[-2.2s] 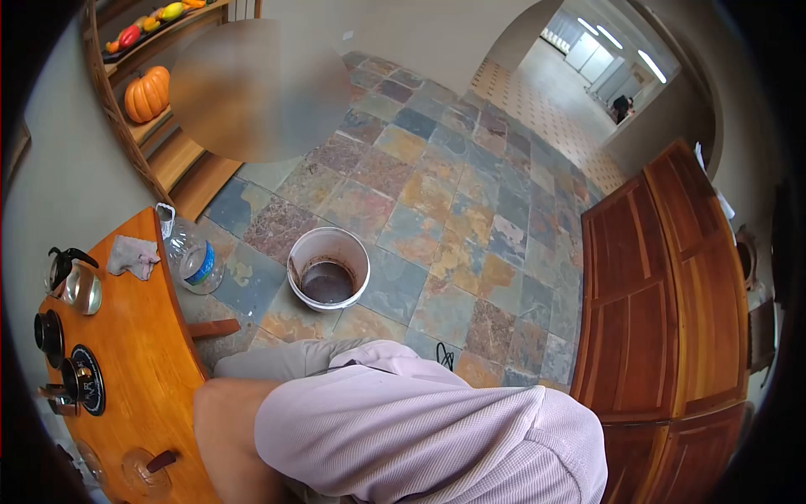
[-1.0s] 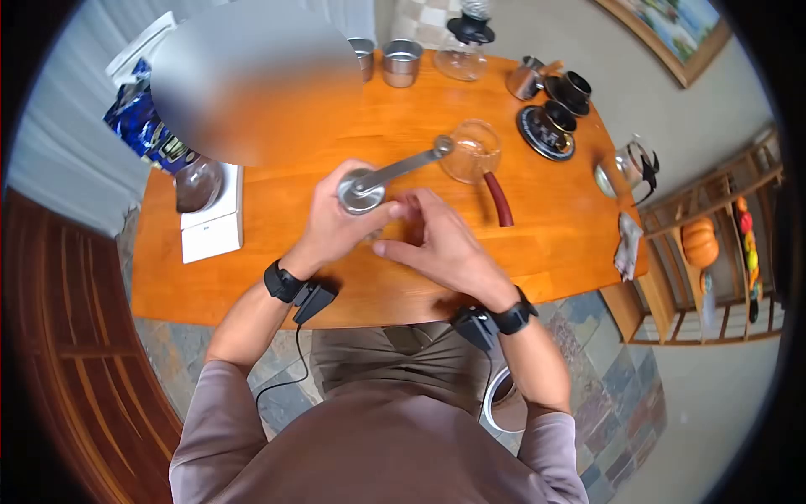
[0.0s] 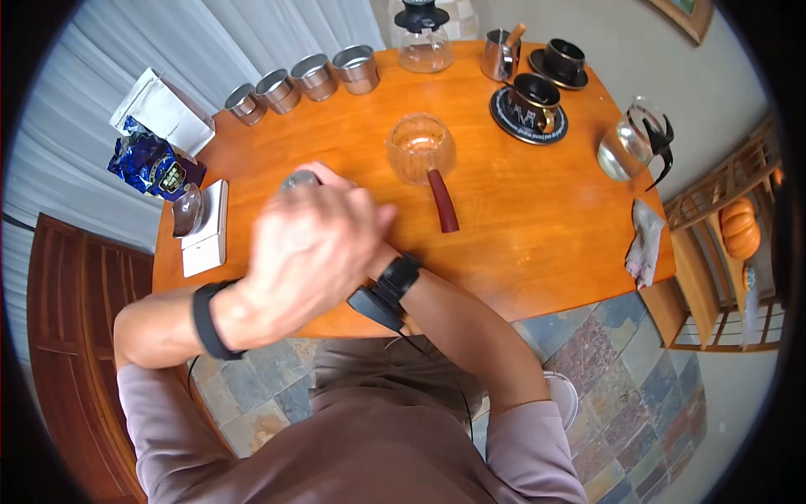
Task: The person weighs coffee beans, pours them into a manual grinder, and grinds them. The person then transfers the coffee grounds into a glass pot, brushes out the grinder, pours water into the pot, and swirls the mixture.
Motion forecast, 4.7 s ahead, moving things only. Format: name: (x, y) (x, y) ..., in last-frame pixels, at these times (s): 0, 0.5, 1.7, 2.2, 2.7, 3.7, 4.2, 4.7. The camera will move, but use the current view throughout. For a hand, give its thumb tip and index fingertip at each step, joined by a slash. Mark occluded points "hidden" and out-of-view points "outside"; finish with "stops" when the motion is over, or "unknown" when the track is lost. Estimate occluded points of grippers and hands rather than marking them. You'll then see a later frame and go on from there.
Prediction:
stainless steel manual coffee grinder with crank: (302, 189) (309, 200) (327, 199) (303, 225) (294, 237) (288, 251) (328, 190) (329, 190)
left hand: (377, 219)/(330, 229) (253, 230)/(234, 232) (261, 205)/(243, 239) (388, 270)/(366, 266) (257, 175)/(245, 205) (348, 168)/(291, 175) (278, 327)/(252, 265) unknown
right hand: (328, 175)/(312, 183) (284, 220)/(300, 198) (308, 223)/(312, 200) (285, 250)/(292, 226) (282, 260)/(278, 233) (284, 248)/(286, 232) (298, 206)/(318, 187) unknown

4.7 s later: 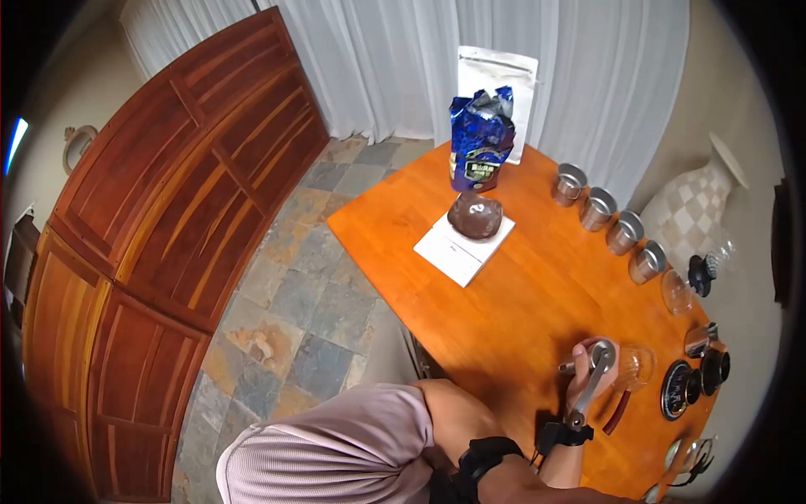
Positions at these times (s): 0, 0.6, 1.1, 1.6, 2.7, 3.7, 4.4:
stainless steel manual coffee grinder with crank: (597, 356) (598, 358) (598, 358) (599, 357) (597, 356) (576, 356) hidden

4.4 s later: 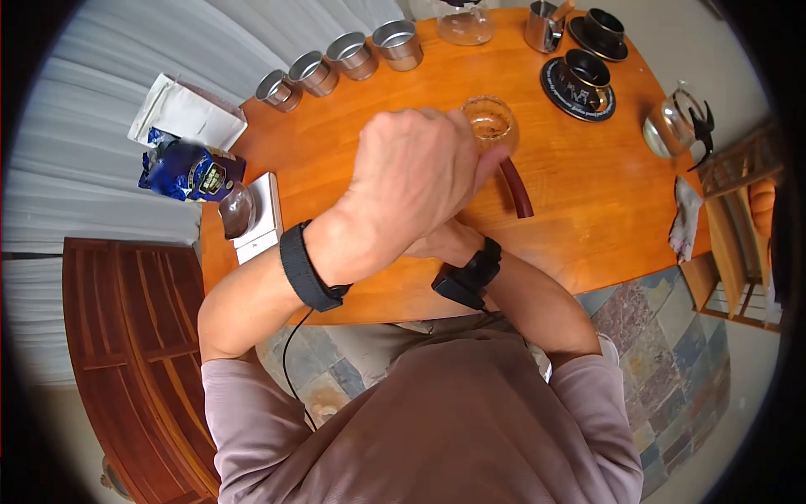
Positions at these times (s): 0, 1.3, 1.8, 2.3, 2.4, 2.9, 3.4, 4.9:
stainless steel manual coffee grinder with crank: hidden hidden (372, 219) (349, 202) (334, 221) (408, 181) (386, 180) hidden
left hand: (490, 151)/(432, 149) (468, 155)/(424, 169) (428, 257)/(393, 271) (291, 216)/(280, 240) (288, 172)/(275, 204) (417, 232)/(379, 247) (336, 221)/(305, 250) (446, 231)/(414, 231)
right hand: (348, 210)/(358, 176) (358, 253)/(357, 224) (347, 243)/(362, 218) (364, 243)/(367, 217) (363, 255)/(364, 230) (383, 217)/(385, 195) (381, 224)/(383, 196) (365, 259)/(363, 233)

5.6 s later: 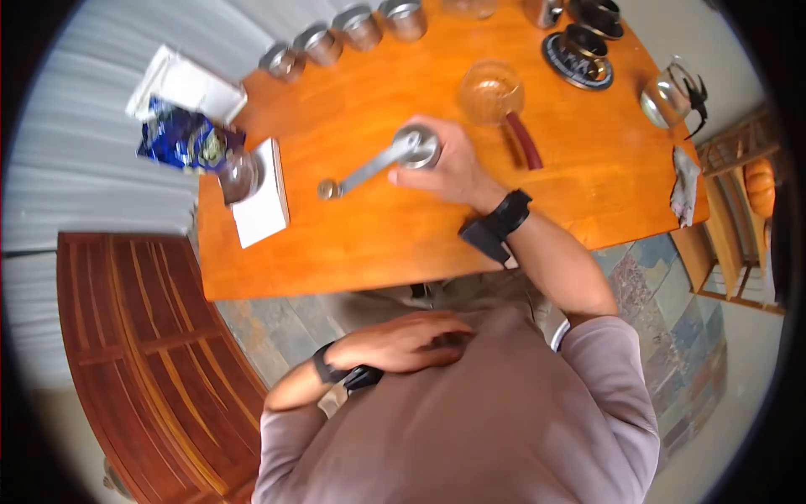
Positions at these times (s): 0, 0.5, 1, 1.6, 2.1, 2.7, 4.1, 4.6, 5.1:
stainless steel manual coffee grinder with crank: (417, 149) (419, 149) (417, 150) (418, 150) (389, 183) (409, 139) hidden (445, 152) (401, 165)
left hand: (452, 342)/(462, 321) (462, 353)/(467, 356) (423, 321)/(431, 322) (336, 173)/(315, 197) (376, 104)/(376, 93) (411, 212)/(388, 226) (437, 160)/(425, 145) (462, 165)/(446, 151) (435, 163)/(421, 150)
right hand: (393, 172)/(404, 154) (390, 174)/(401, 156) (399, 164)/(402, 153) (390, 174)/(401, 158) (377, 197)/(379, 173) (382, 158)/(395, 141) (332, 221)/(339, 194) (512, 175)/(539, 182) (317, 145)/(329, 135)

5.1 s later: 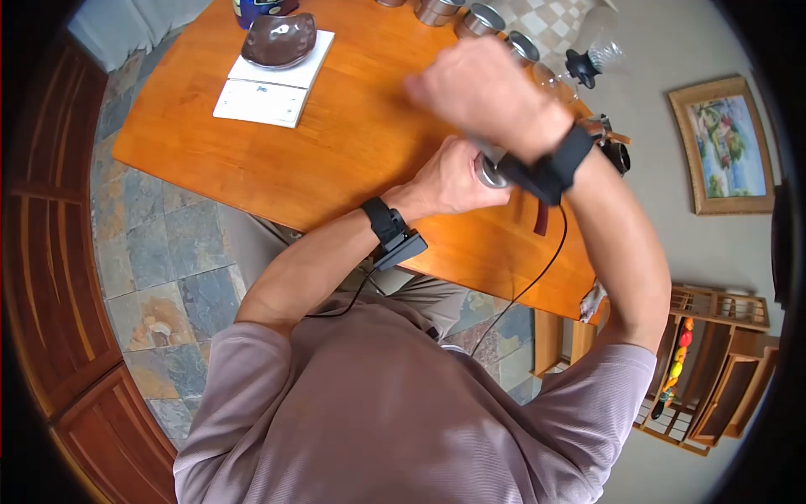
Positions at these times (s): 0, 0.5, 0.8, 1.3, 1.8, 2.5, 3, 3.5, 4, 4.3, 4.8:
stainless steel manual coffee grinder with crank: (490, 170) (497, 169) (476, 148) (488, 154) (494, 168) (489, 164) (504, 180) (492, 166) (503, 167) (492, 156) (505, 186)
left hand: (509, 188)/(501, 169) (512, 188)/(502, 167) (499, 187)/(484, 166) (497, 179)/(485, 160) (511, 198)/(501, 172) (503, 193)/(499, 175) (504, 203)/(497, 185) (505, 192)/(503, 170) (510, 188)/(501, 167) (509, 182)/(499, 163) (508, 205)/(505, 187)
right hand: (436, 92)/(450, 94) (490, 243)/(515, 254) (400, 198)/(441, 194) (541, 168)/(552, 181) (512, 263)/(531, 244) (487, 259)/(475, 235) (509, 100)/(513, 90) (452, 240)/(466, 220) (556, 192)/(566, 193) (482, 250)/(491, 234) (495, 96)/(508, 91)

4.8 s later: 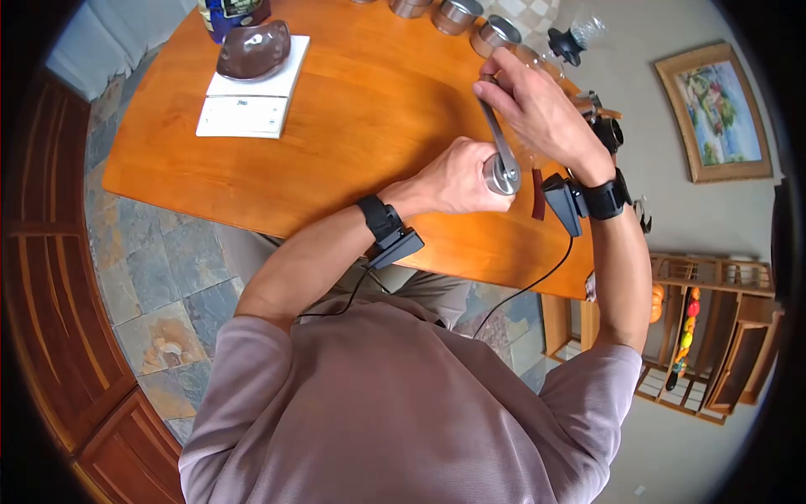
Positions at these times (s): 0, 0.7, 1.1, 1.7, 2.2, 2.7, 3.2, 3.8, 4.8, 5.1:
stainless steel manual coffee grinder with crank: (500, 175) (513, 188) (504, 162) (497, 162) (484, 171) (497, 147) (482, 154) (490, 143) (469, 154) (475, 140)
left hand: (504, 194)/(500, 176) (509, 211)/(503, 189) (511, 184)/(502, 166) (504, 185)/(497, 166) (500, 184)/(495, 167) (504, 171)/(495, 150) (510, 174)/(503, 151) (507, 164)/(501, 146) (496, 184)/(489, 158) (498, 161)/(487, 140)
right hand: (481, 85)/(494, 78) (562, 176)/(565, 184) (554, 215)/(564, 220) (547, 163)/(568, 170) (412, 118)/(440, 108) (546, 185)/(545, 188) (418, 86)/(456, 93) (433, 189)/(459, 199) (440, 84)/(448, 91) (537, 171)/(546, 176)

